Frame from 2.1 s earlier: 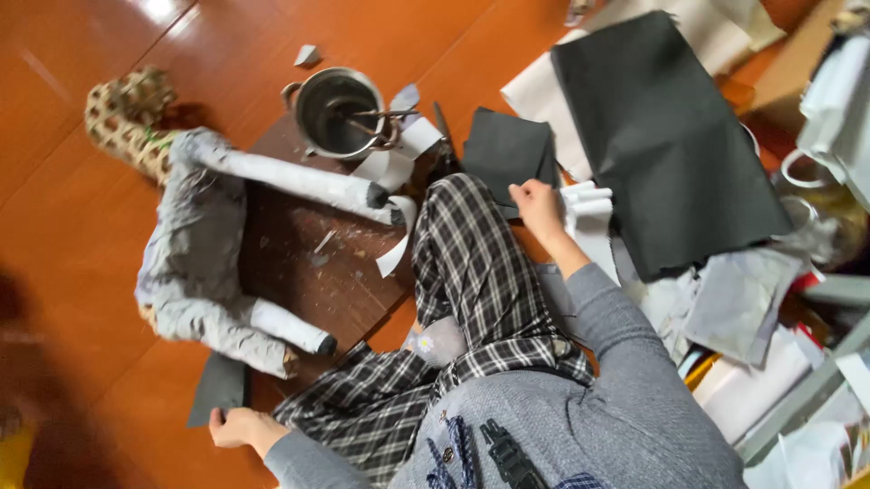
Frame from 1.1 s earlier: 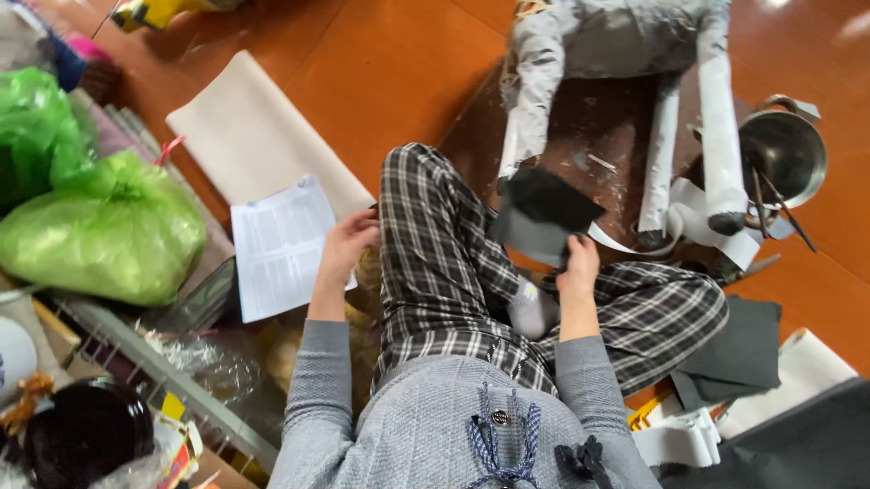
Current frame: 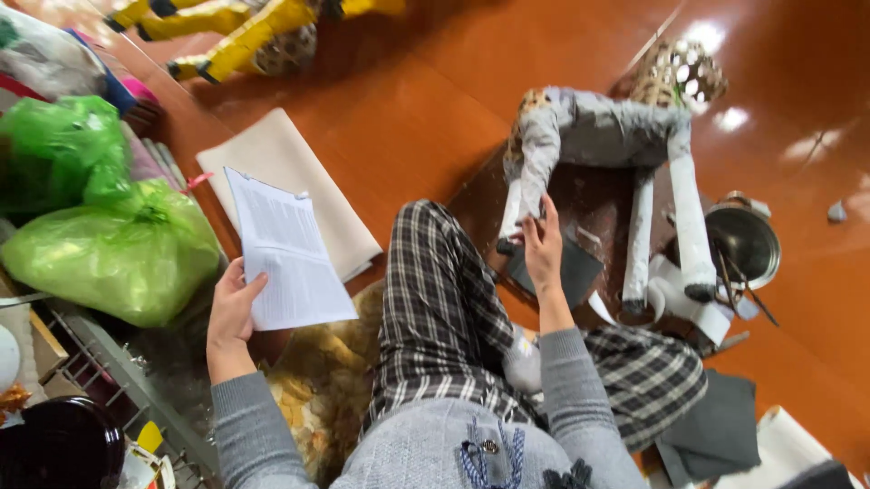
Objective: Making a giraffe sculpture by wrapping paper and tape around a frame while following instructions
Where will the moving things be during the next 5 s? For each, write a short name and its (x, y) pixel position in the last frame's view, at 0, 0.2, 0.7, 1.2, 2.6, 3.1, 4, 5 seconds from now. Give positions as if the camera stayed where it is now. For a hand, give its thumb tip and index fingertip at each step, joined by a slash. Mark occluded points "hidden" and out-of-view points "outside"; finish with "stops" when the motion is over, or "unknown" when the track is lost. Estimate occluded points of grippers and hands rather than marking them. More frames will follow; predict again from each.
stapled stack of printed pages: (285, 254) (316, 239) (407, 279) (410, 253) (409, 307) (375, 281) (304, 248) (304, 248)
printed paper sheet: hidden hidden hidden hidden (448, 291) (474, 319) (427, 258) (440, 292)
left hand: (266, 275)/(258, 258) (279, 269)/(265, 239) (368, 288)/(364, 252) (373, 280)/(359, 246) (407, 218)/(405, 238) (319, 216)/(330, 232) (404, 279)/(392, 253) (401, 282)/(398, 279)
right hand: (525, 214)/(543, 194) (525, 215)/(545, 195) (483, 259)/(479, 255) (406, 328)/(398, 319) (461, 350)/(459, 359) (559, 416)/(559, 418) (472, 306)/(470, 327) (476, 273)/(479, 262)

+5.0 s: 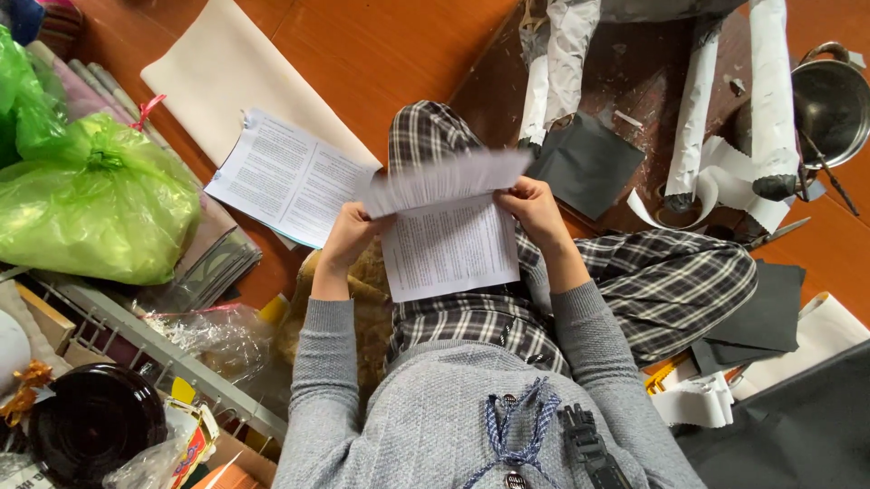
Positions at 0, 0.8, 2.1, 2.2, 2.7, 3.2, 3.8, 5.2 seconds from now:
printed paper sheet: (449, 224) (451, 271) (522, 218) (509, 240) (562, 274) (510, 236) (520, 238) (562, 234)
torn half of a printed page: hidden hidden hidden hidden (461, 231) (423, 243) (436, 253) (325, 211)
left hand: (401, 219)/(396, 216) (466, 213)/(471, 217) (512, 216)/(514, 219) (517, 214)/(515, 222) (505, 212)/(513, 203) (449, 180)/(449, 147) (463, 186)/(461, 154) (547, 220)/(554, 203)
right hand: (489, 196)/(491, 182) (506, 213)/(480, 211) (534, 211)/(539, 212) (536, 221)/(534, 220) (526, 232)/(514, 204) (526, 184)/(529, 178) (554, 195)/(566, 194) (598, 229)/(600, 224)

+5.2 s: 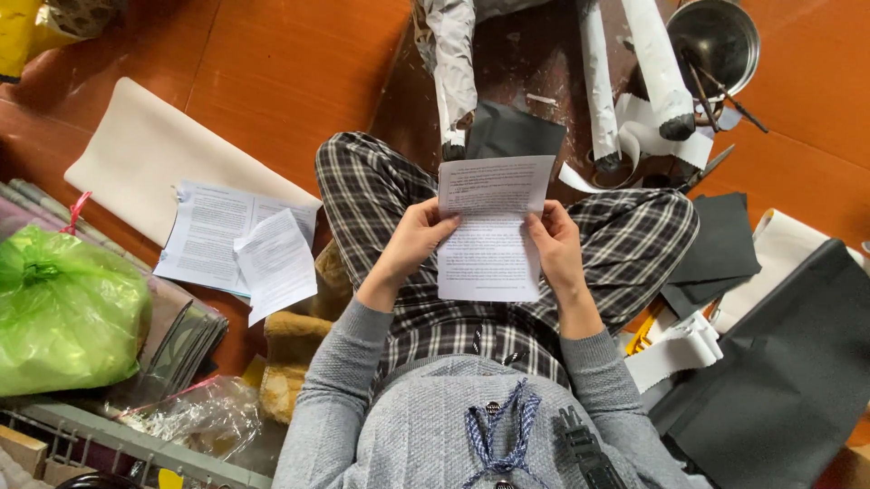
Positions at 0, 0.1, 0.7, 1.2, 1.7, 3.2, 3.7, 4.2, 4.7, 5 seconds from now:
paper-wrapped giraffe sculpture: (510, 7) (510, 7) (510, 7) (510, 7) (510, 7) outside outside outside outside outside
printed paper sheet: (491, 228) (491, 241) (479, 273) (505, 227) (452, 141) (453, 92) (478, 123) (468, 109) (456, 110) (449, 101)
left hand: (470, 219)/(472, 202) (470, 223)/(475, 211) (470, 246)/(476, 243) (443, 199)/(447, 198) (444, 120)/(449, 132) (476, 68)/(455, 60) (482, 86)/(456, 75) (474, 75)/(465, 70) (464, 67)/(473, 72) (469, 48)/(461, 57)
right hand: (525, 214)/(526, 208) (515, 224)/(519, 208) (505, 259)/(490, 254) (535, 203)/(529, 206) (488, 118)/(485, 126) (468, 89)/(466, 90) (498, 111)/(508, 89) (466, 92)/(479, 100) (460, 80)/(454, 75) (442, 132)/(439, 53)

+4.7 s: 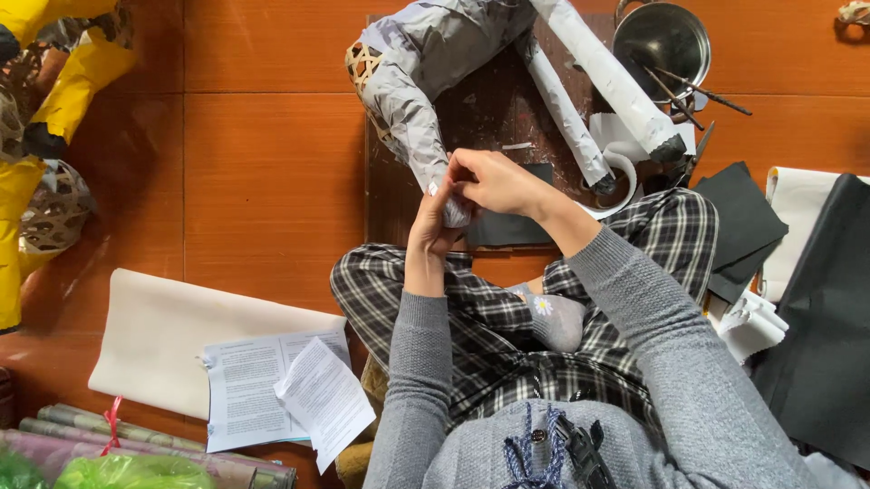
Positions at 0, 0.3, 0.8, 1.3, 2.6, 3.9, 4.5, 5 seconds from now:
black paper square: (511, 221) (511, 221) (511, 221) (511, 221) (495, 258) (467, 235) (452, 248) (425, 239)
second black paper square: hidden hidden hidden hidden hidden (529, 206) (512, 171) (512, 171)
left hand: (452, 174)/(457, 167) (455, 162)/(446, 167) (445, 169)/(449, 163) (450, 174)/(437, 180) (450, 258)/(451, 257) (431, 242)/(429, 240) (421, 247)/(424, 235) (410, 244)/(441, 234)
right hand: (456, 191)/(449, 188) (456, 243)/(429, 177) (452, 200)/(427, 187) (469, 257)/(479, 227) (520, 243)/(524, 235) (555, 189)/(549, 205) (471, 233)/(475, 220) (468, 255)/(469, 247)

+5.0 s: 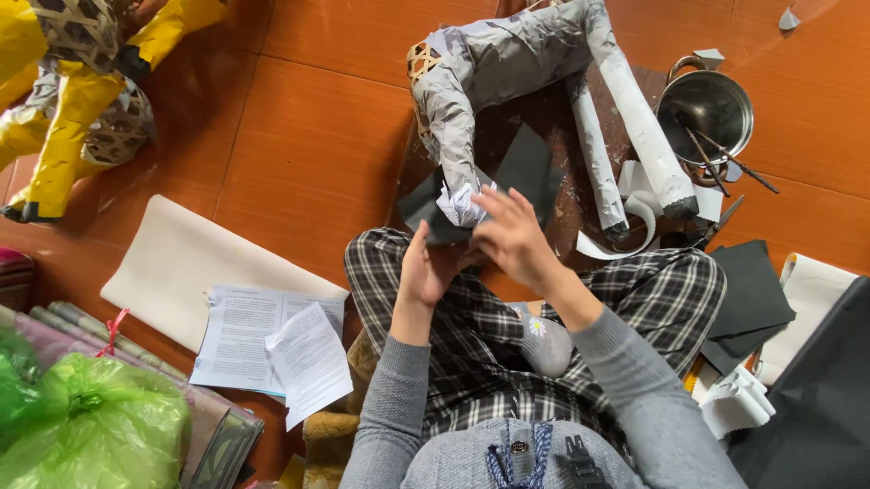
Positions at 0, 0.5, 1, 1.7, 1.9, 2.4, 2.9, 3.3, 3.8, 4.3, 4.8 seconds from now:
paper-wrapped giraffe sculpture: (510, 57) (508, 57) (503, 55) (495, 56) (500, 55) (504, 58) (505, 57) (513, 54) (520, 51) (520, 49) (528, 41)
black paper square: (438, 217) (440, 203) (465, 205) (480, 199) (473, 203) (469, 207) (467, 209) (466, 210) (466, 206) (446, 200) (448, 206)
printed paper sheet: (462, 204) (441, 196) hidden hidden hidden hidden hidden hidden hidden hidden hidden
long white serrated paper strip: (620, 253) (620, 253) (620, 253) (620, 253) (620, 253) (620, 253) (620, 253) (620, 253) (598, 241) (696, 214) (658, 160)
left hand: (423, 222)/(454, 218) (466, 190)/(451, 193) (471, 172)/(448, 160) (487, 177)/(456, 163) (483, 180)/(469, 178) (481, 166)/(487, 175) (481, 183)/(478, 194) (469, 191)/(468, 199) (478, 190)/(492, 184) (454, 180)/(459, 181) (456, 184)/(460, 188)
right hand: (473, 241)/(476, 234) (463, 188)/(467, 185) (460, 182)/(466, 179) (479, 229)/(495, 206) (478, 199)/(488, 194) (481, 191)/(478, 186) (475, 214)/(493, 161) (471, 214)/(474, 170) (599, 267)/(603, 255) (686, 235)/(696, 230) (678, 114)/(698, 93)

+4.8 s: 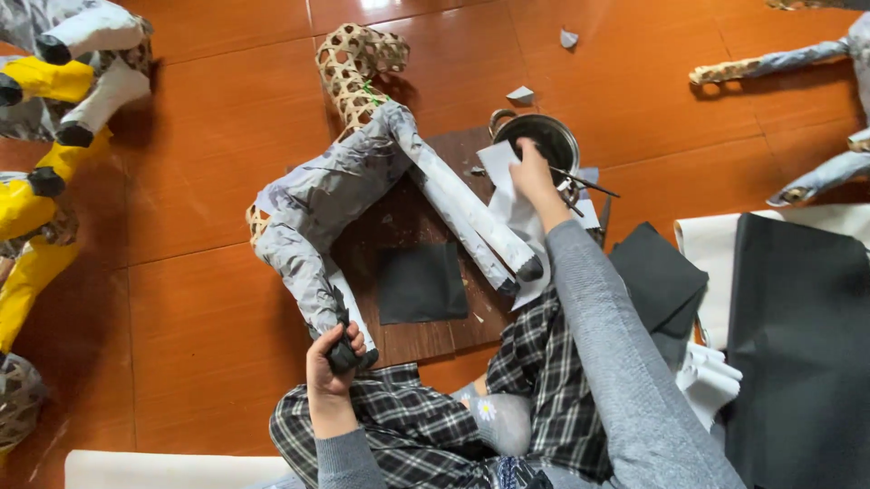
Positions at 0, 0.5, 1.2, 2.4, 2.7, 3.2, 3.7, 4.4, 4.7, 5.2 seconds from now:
paper-wrapped giraffe sculpture: (340, 183) (338, 185) (311, 221) (313, 226) (313, 226) (313, 226) (310, 224) (307, 234) (304, 241) (317, 242)
black paper square: (341, 350) (352, 348) (358, 347) (362, 378) (362, 378) (362, 378) (373, 367) hidden hidden hidden
long white serrated paper strip: (514, 211) (521, 239) (403, 344) (396, 362) (411, 327) (400, 344) (402, 337) (393, 362) (376, 357) (226, 444)
left hand: (339, 328)/(346, 327) (347, 322)/(360, 329) (334, 326)/(351, 330) (318, 363)/(325, 368) (319, 358)/(330, 363) (322, 372)/(322, 358) (354, 346)/(334, 329) (293, 373)/(339, 342) (312, 384)/(322, 350) (211, 420)/(144, 446)
right hand: (512, 164)/(518, 141) (496, 174)/(494, 169) (448, 318)/(445, 304) (390, 359)/(375, 386) (380, 345)/(395, 336) (362, 353)/(384, 367) (351, 355)/(367, 347) (315, 360)/(347, 304) (320, 374)/(327, 351) (322, 379)/(342, 320)

